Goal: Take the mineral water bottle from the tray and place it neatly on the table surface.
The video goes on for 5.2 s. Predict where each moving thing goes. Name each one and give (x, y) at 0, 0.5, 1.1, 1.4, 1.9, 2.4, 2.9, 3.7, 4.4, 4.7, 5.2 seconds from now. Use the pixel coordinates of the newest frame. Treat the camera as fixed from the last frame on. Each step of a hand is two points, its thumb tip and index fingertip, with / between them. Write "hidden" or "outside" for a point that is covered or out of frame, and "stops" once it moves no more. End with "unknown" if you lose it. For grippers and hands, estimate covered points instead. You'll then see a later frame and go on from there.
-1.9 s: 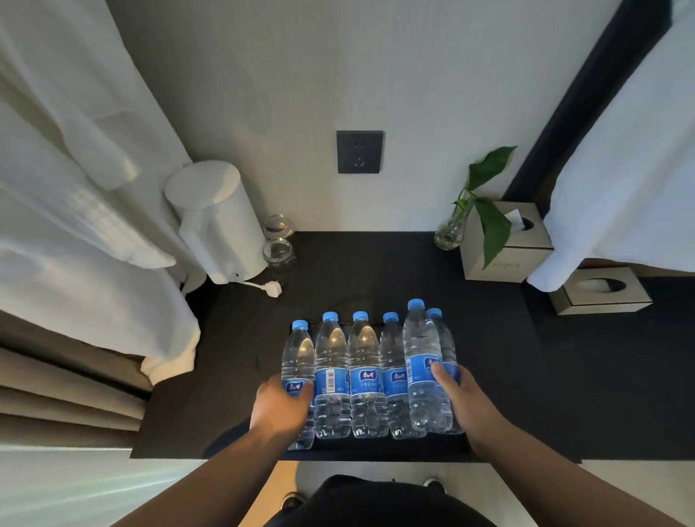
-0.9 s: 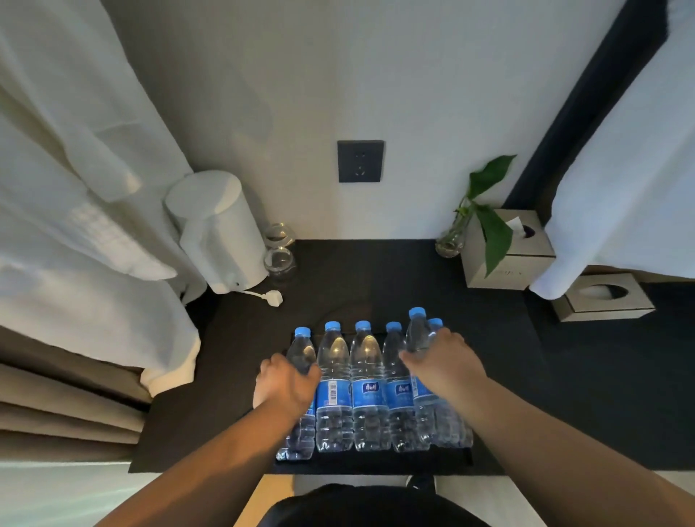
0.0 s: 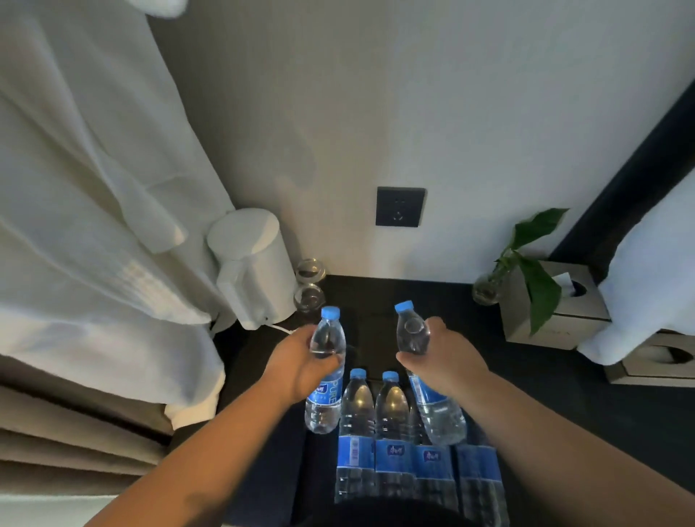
blue-capped water bottle: (326, 372) (342, 286) (347, 272) stops
blue-capped water bottle: (357, 440) (357, 440) (357, 440) (357, 440) (357, 440) (351, 440) (347, 455) (347, 354) (340, 302) stops
blue-capped water bottle: (394, 442) (394, 442) (394, 442) (394, 442) (394, 442) (387, 444) (383, 444) (385, 354) (405, 285) (405, 279) (408, 275)
blue-capped water bottle: (426, 374) (373, 283) (374, 276) stops
left hand: (341, 359)/(330, 342) (351, 285)/(338, 267) (359, 272)/(342, 249) (360, 281)/(349, 260) (367, 345)/(356, 319) (365, 423)/(358, 397) (363, 429)/(340, 432) (361, 345)/(342, 332) (353, 302)/(332, 283) (358, 303)/(331, 286) (354, 353)/(332, 340)
right hand: (398, 353)/(422, 335) (363, 284)/(379, 261) (366, 285)/(381, 270) (369, 286)/(383, 273) (369, 336)/(387, 316) (371, 415)/(387, 393) (362, 440)/(392, 422) (371, 352)/(384, 327) (397, 287)/(408, 265) (396, 282)/(407, 259) (407, 356)/(417, 339)

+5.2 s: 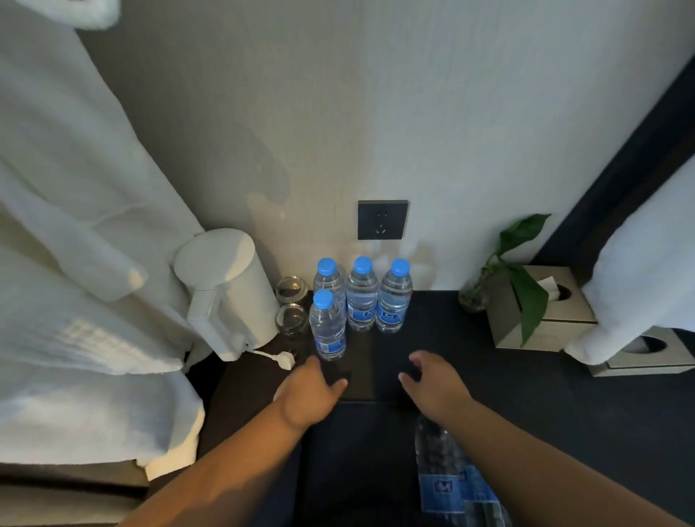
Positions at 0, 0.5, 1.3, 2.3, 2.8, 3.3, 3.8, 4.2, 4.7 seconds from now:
blue-capped water bottle: (440, 473) (440, 473) (428, 468) (374, 379) (368, 332) (368, 336) (368, 326) (365, 332) (365, 332)
blue-capped water bottle: (480, 484) (494, 492) (482, 471) (417, 379) (402, 338) (402, 336) (400, 327) stops
left hand: (344, 377)/(320, 364) (408, 442)/(388, 434) (438, 428)/(406, 427) (398, 368)/(371, 334) (390, 330)/(372, 324) (382, 335)/(363, 312) (374, 325)/(359, 301) (364, 302)/(350, 276) (331, 260)/(319, 243)
right hand: (400, 374)/(409, 355) (442, 418)/(439, 398) (445, 448)/(463, 427) (389, 368)/(410, 334) (384, 328)/(394, 312) (397, 346)/(401, 331) (394, 337)/(403, 312) (395, 346)/(405, 279) (363, 270)/(379, 232)

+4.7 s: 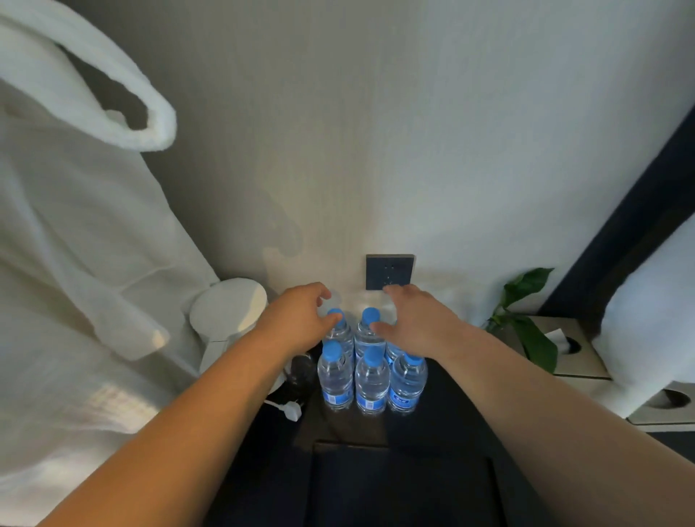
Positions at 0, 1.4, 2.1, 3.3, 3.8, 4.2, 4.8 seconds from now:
right hand: (370, 322)/(386, 283) (376, 309)/(369, 295) (358, 306)/(375, 295) (360, 303)/(375, 293) (366, 306)/(374, 292) stops

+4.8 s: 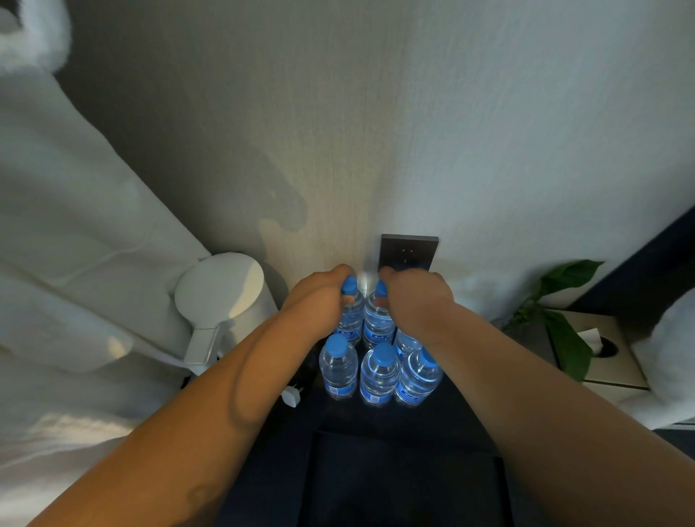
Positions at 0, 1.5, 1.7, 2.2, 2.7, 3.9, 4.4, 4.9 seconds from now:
blue-capped water bottle: (350, 313) (349, 334) stops
blue-capped water bottle: (405, 343) (415, 319) (415, 319) (414, 318) (414, 319) (413, 319) (414, 319) (421, 295)
left hand: (339, 298)/(350, 279) (384, 293)/(384, 278) (383, 291)/(387, 276) (386, 292)/(387, 275) (385, 292)/(387, 278) (384, 292)/(383, 279) (381, 292)/(382, 280) (363, 323)/(359, 305)
right hand: (379, 292)/(387, 278) (424, 295)/(427, 290) (426, 297)/(426, 289) (424, 294)/(426, 287) (435, 297)/(428, 283) (416, 292)/(426, 281) (414, 296)/(425, 274) (392, 328)/(400, 317)

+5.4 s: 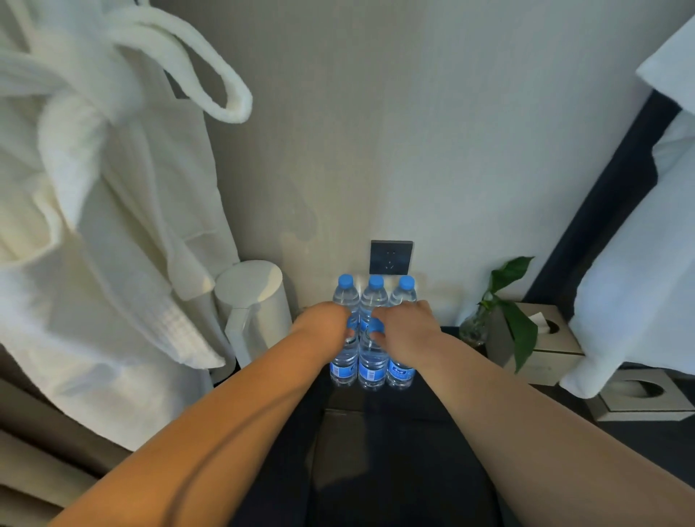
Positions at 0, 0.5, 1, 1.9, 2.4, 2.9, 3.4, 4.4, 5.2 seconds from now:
blue-capped water bottle: (344, 355) (343, 357) (344, 357) (342, 354) (343, 353) (342, 353) (341, 351) (341, 329) (356, 353)
blue-capped water bottle: (372, 356) (373, 357) (373, 356) (371, 353) (372, 353) (372, 354) (373, 353) (371, 336) (373, 335)
left hand: (343, 327)/(340, 327) (350, 328)/(340, 320) (341, 334)/(352, 317) (346, 326)/(339, 323) (347, 326)/(342, 317) (346, 326)/(341, 319) (347, 327)/(340, 320) (346, 307)/(343, 301) (361, 319)/(358, 294)
right hand: (373, 326)/(376, 321) (379, 324)/(383, 324) (375, 322)/(385, 325) (371, 323)/(372, 315) (364, 326)/(382, 323) (365, 328)/(382, 324) (371, 327)/(378, 318) (370, 307)/(380, 301) (382, 323)/(389, 301)

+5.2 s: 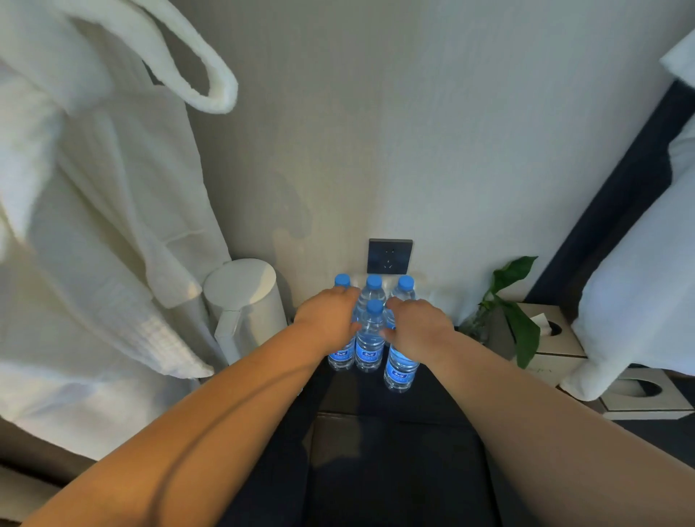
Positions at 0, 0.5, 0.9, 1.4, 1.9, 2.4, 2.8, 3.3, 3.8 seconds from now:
blue-capped water bottle: (402, 361) (403, 359) (402, 357) (400, 343) stops
left hand: (358, 322)/(356, 295) (374, 335)/(376, 298) (372, 331)/(375, 299) (365, 324)/(372, 306) (366, 324)/(373, 305) (362, 326)/(374, 302) (362, 325)/(375, 300) (368, 311)/(375, 293) (370, 309)/(373, 293)
right hand: (381, 326)/(388, 302) (405, 332)/(409, 320) (405, 328)/(411, 322) (412, 317)/(402, 307) (414, 316)/(401, 306) (416, 317)/(401, 301) (414, 318)/(399, 298) (420, 316)/(407, 300) (411, 315)/(406, 302)

